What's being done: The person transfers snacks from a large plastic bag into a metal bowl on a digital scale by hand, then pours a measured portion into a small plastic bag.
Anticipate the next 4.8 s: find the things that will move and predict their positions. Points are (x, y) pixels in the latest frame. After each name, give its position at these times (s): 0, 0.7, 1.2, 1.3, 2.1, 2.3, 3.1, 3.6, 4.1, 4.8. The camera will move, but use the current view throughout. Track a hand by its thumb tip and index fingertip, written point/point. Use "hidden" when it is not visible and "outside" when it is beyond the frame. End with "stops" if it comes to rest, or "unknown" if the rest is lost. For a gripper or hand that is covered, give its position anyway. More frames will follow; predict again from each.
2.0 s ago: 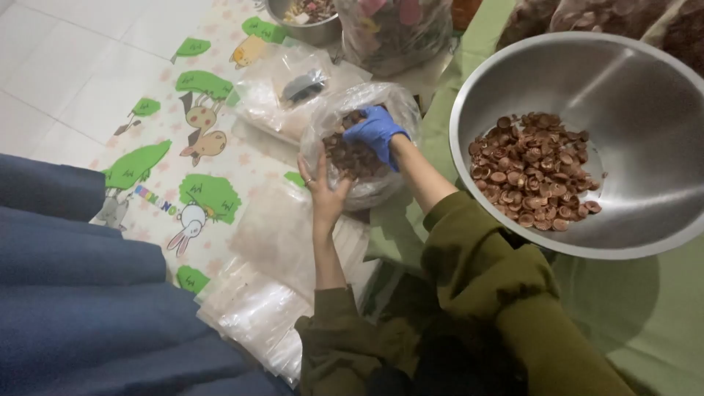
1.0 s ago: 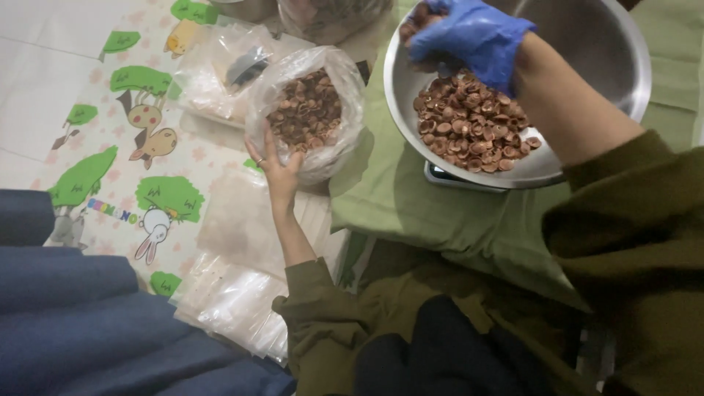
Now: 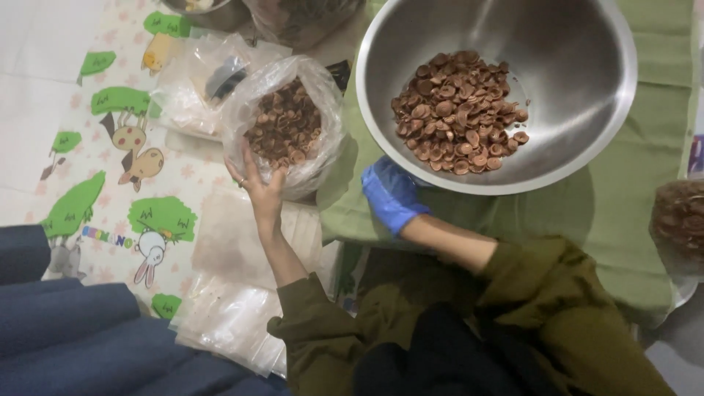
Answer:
handful of brown snacks: hidden hidden hidden hidden hidden hidden hidden (283, 132) (284, 115) (397, 43)
right hand: (380, 172)/(385, 170) (374, 205)/(367, 199) (327, 187)/(315, 171) (301, 159)/(297, 157) (290, 151)/(275, 133) (278, 129)/(281, 101) (310, 165)/(272, 141) (297, 155)/(276, 133) (275, 134)/(269, 118) (395, 59)/(365, 51)

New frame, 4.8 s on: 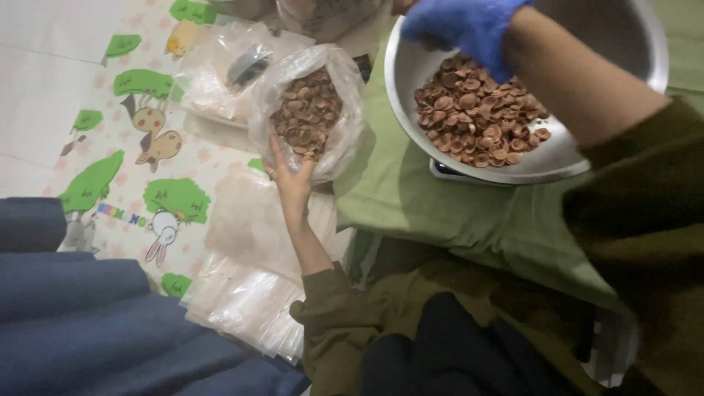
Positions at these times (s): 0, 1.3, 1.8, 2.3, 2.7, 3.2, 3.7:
handful of brown snacks: hidden hidden hidden hidden hidden (297, 127) (299, 110)
right hand: (421, 43)/(391, 35) (302, 155)/(275, 134) (301, 155)/(284, 131) (301, 158)/(279, 104) (307, 147)/(283, 129) (305, 146)/(289, 122) (298, 122)/(293, 111)

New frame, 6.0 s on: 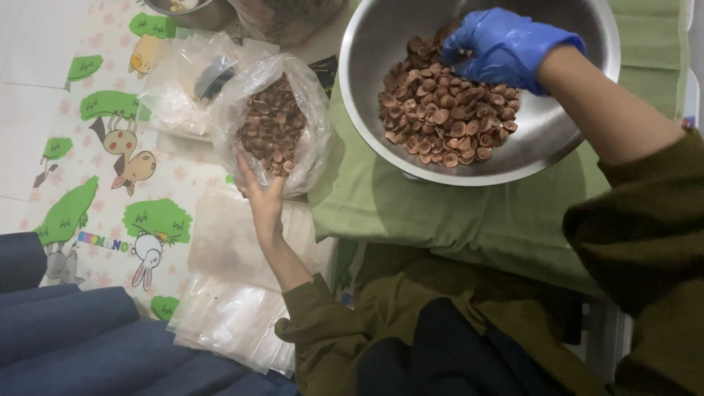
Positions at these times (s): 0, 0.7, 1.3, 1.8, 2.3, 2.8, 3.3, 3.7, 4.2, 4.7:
right hand: (455, 80)/(444, 79) (263, 124)/(258, 120) (270, 148)/(251, 122) (258, 151)/(246, 139) (245, 111)/(264, 115) (291, 165)/(261, 105) (292, 162)/(266, 100) (293, 133)/(273, 105) (290, 167)/(244, 136) (290, 159)/(248, 139)

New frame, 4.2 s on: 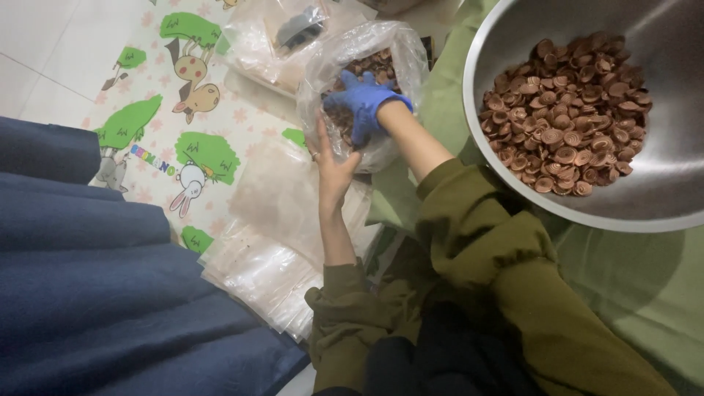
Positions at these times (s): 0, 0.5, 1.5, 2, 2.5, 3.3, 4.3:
handful of brown snacks: hidden (344, 111) (354, 75) (353, 72) (446, 36) (585, 55) hidden
right hand: (361, 145)/(323, 101) (362, 137)/(326, 105) (353, 88)/(353, 81) (354, 98)/(337, 73) (422, 20)/(417, 25) (563, 81)/(560, 30) (352, 144)/(323, 100)

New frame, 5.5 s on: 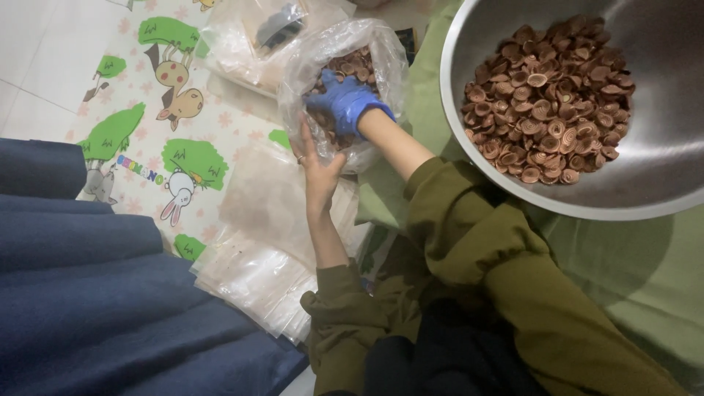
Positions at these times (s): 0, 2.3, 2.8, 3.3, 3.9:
left hand: (341, 156)/(301, 116) (349, 143)/(305, 104) (350, 144)/(307, 101) (344, 144)/(301, 107) (341, 151)/(302, 110)

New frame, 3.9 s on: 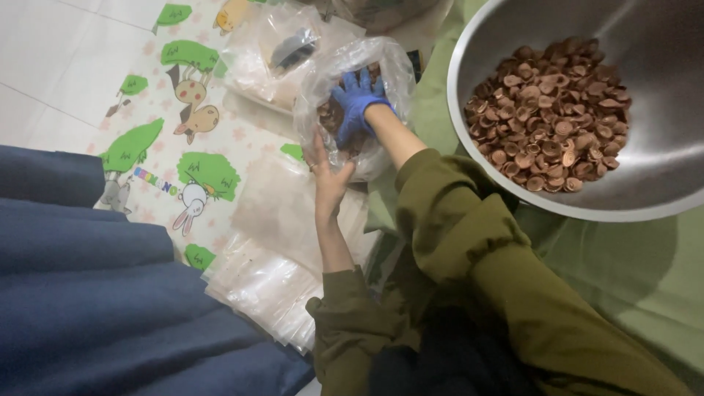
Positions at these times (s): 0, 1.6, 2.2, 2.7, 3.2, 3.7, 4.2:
right hand: (340, 146)/(330, 84) (338, 92)/(343, 79) (344, 105)/(341, 76) unknown

